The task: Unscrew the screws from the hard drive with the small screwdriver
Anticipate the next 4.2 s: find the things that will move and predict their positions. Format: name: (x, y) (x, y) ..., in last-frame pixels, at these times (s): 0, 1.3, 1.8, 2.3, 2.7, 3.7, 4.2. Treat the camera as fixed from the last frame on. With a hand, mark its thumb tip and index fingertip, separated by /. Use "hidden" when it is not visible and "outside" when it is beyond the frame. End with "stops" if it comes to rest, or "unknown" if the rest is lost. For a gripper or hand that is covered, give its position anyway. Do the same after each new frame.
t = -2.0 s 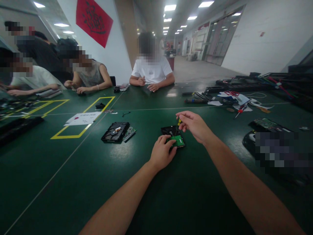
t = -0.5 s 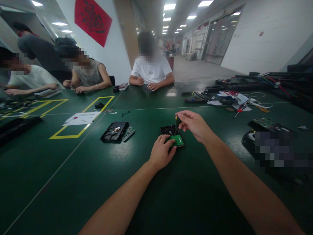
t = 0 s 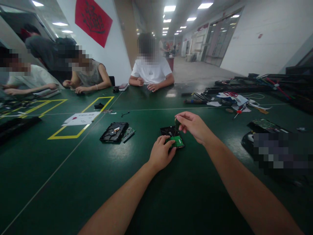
left hand: (175, 147)/(176, 141) (175, 147)/(176, 140) (175, 147)/(176, 140) (175, 147)/(175, 140) (175, 146)/(171, 136) (176, 146)/(173, 138) (175, 146)/(173, 138)

